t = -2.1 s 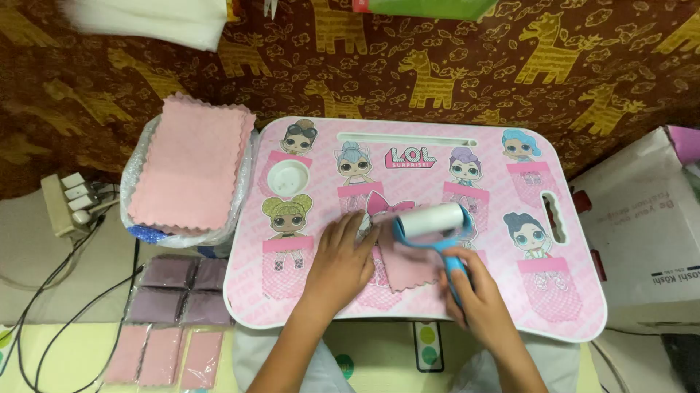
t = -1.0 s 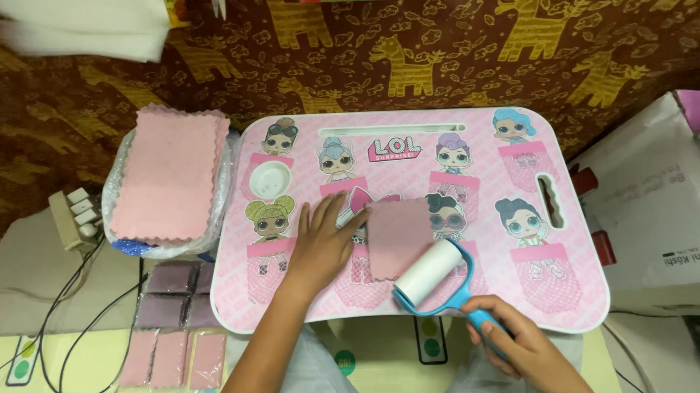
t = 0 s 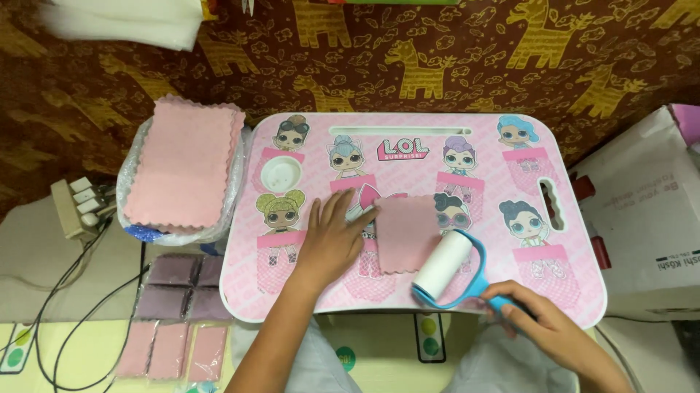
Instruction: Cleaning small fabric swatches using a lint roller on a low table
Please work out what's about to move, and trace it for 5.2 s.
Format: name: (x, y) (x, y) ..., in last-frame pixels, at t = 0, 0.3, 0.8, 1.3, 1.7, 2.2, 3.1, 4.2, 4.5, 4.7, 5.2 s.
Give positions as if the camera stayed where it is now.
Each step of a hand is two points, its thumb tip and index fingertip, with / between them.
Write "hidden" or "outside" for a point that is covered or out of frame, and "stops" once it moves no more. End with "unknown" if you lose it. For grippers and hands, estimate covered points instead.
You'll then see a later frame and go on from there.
blue lint roller with white roll: (451, 271) (419, 246) (443, 253) (406, 213) (421, 229) (402, 223) (435, 232) (389, 232) (420, 256) (436, 270) (391, 202)
left hand: (357, 234)/(376, 213) (353, 233)/(371, 207) (356, 238)/(377, 209) (351, 231)/(360, 194) (353, 237)/(373, 207) (352, 232)/(364, 197) (361, 236)/(376, 211) (348, 231)/(369, 203) (351, 235)/(373, 211) (353, 235)/(374, 210) (344, 226)/(349, 190)
right hand: (504, 305)/(481, 297) (467, 264)/(453, 246) (493, 268)/(481, 256) (430, 248)/(418, 232) (452, 271)/(441, 249) (440, 244)/(423, 229) (453, 280)/(444, 251) (434, 263)/(412, 245) (461, 296)/(444, 275) (472, 327)/(459, 297) (410, 232)/(397, 214)

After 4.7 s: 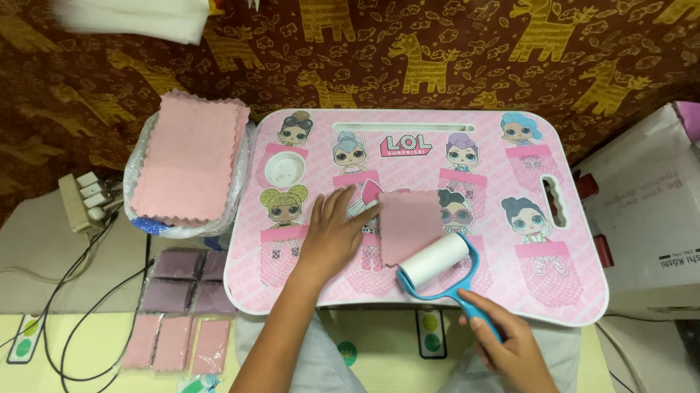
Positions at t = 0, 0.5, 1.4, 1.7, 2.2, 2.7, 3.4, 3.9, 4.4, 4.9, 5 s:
blue lint roller with white roll: (439, 265) (394, 197) (429, 199) (435, 233) (417, 217) (431, 247) (427, 193) (456, 257) (398, 226) (447, 206) (431, 203)
left hand: (356, 230)/(377, 205) (347, 221)/(353, 185) (359, 232)/(377, 211) (357, 233)/(379, 207) (354, 224)/(368, 192) (361, 233)/(380, 207) (360, 235)/(378, 209) (360, 233)/(378, 205) (356, 233)/(373, 199) (357, 230)/(374, 204) (357, 229)/(368, 194)
right hand: (474, 321)/(462, 292) (413, 227)/(400, 208) (428, 235)/(422, 218) (436, 284)/(431, 264) (440, 248)/(423, 243) (459, 290)/(443, 284) (437, 224)/(425, 214) (496, 302)/(491, 278) (444, 239)/(430, 227) (499, 209)/(485, 202) (478, 203)/(467, 192)

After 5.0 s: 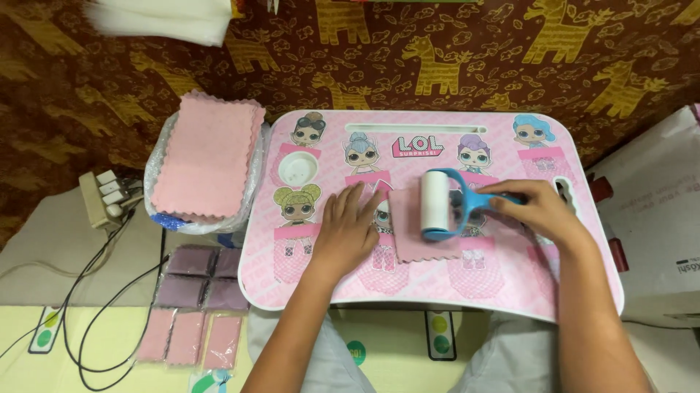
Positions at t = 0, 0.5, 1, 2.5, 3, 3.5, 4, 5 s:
blue lint roller with white roll: (444, 202) (448, 200) (442, 232) outside outside outside outside hidden
pink fabric swatch with zigzag edges: (419, 225) (419, 225) (419, 225) (419, 225) (419, 225) (419, 225) (419, 225) (433, 220)
left hand: (369, 227)/(381, 192) (375, 230)/(390, 210) (372, 228)/(388, 204) (375, 233)/(396, 209) (374, 232)/(396, 208) (375, 229)/(387, 208) (391, 212)/(390, 184) (406, 202)/(416, 192)
right hand: (491, 203)/(480, 192) (495, 203)/(485, 190) (486, 236)/(476, 224) (508, 23)/outside outside (357, 187)/(343, 176) (451, 201)/(451, 173) (457, 202)/(465, 172)

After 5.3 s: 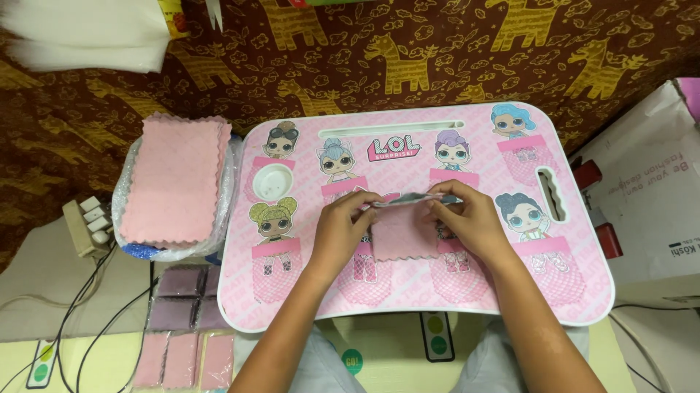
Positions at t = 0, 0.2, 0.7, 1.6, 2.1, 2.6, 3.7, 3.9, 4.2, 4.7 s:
blue lint roller with white roll: outside outside outside outside outside outside outside outside outside (379, 80)
left hand: (374, 212)/(385, 201) (377, 215)/(380, 206) (372, 247)/(382, 238) (372, 264)/(377, 258) (359, 250)/(370, 245) (375, 215)/(378, 209) (380, 205)/(379, 206) (377, 208)/(376, 209) stops
right hand: (427, 207)/(424, 195) (426, 211)/(423, 201) (433, 242)/(426, 232) (438, 255)/(425, 247) (432, 287)/(417, 276) (391, 295)/(381, 283) (321, 11)/outside (369, 11)/outside outside (434, 182)/(460, 160)

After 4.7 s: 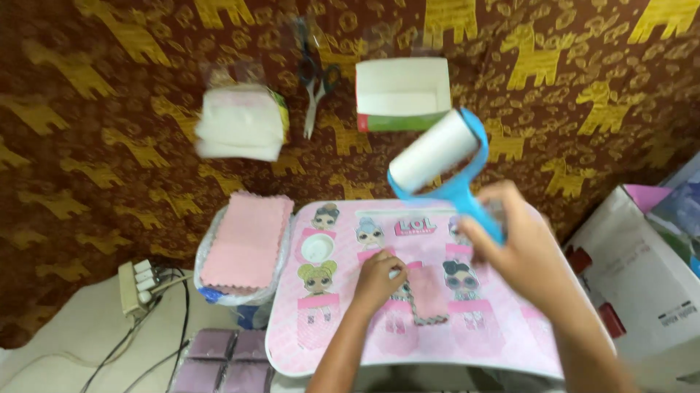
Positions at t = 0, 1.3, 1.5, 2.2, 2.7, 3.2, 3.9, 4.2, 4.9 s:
blue lint roller with white roll: (440, 158) (445, 284) (423, 267) (416, 264) (433, 273) (443, 302) (448, 305) (443, 285) (451, 287)
right hand: (458, 224)/(473, 213) (481, 321)/(468, 306) (457, 291)/(442, 276) (451, 285)/(436, 273) (472, 297)/(457, 287) (468, 364)/(464, 334) (464, 371)/(465, 338) (456, 341)/(456, 313) (501, 309)/(487, 293)

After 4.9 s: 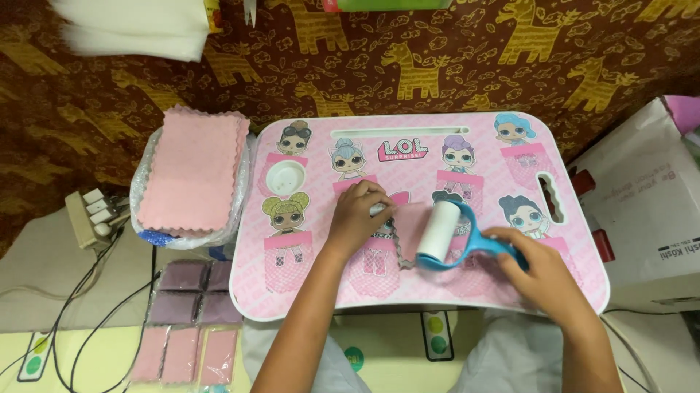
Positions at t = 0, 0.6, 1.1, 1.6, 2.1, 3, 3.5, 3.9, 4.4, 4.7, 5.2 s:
blue lint roller with white roll: (446, 234) (447, 221) (435, 224) (409, 245) (434, 244) (433, 270) (410, 210) (435, 257) (402, 208) (426, 219) (425, 219)
left hand: (394, 210)/(391, 207) (390, 208)/(391, 206) (389, 209)/(391, 206) (389, 208)/(390, 205) (390, 208)/(391, 206) (390, 206)/(390, 205) (370, 191)/(379, 186) (390, 207)/(390, 206) (381, 195)/(385, 192) (388, 207)/(387, 202) (386, 206)/(387, 201)
right hand: (501, 256)/(485, 235) (487, 222)/(475, 207) (475, 230)/(465, 215) (447, 246)/(435, 232) (474, 251)/(463, 235) (457, 329)/(453, 298) (426, 250)/(420, 227) (476, 305)/(462, 279) (448, 227)/(429, 211) (475, 242)/(458, 224) (475, 245)/(458, 225)

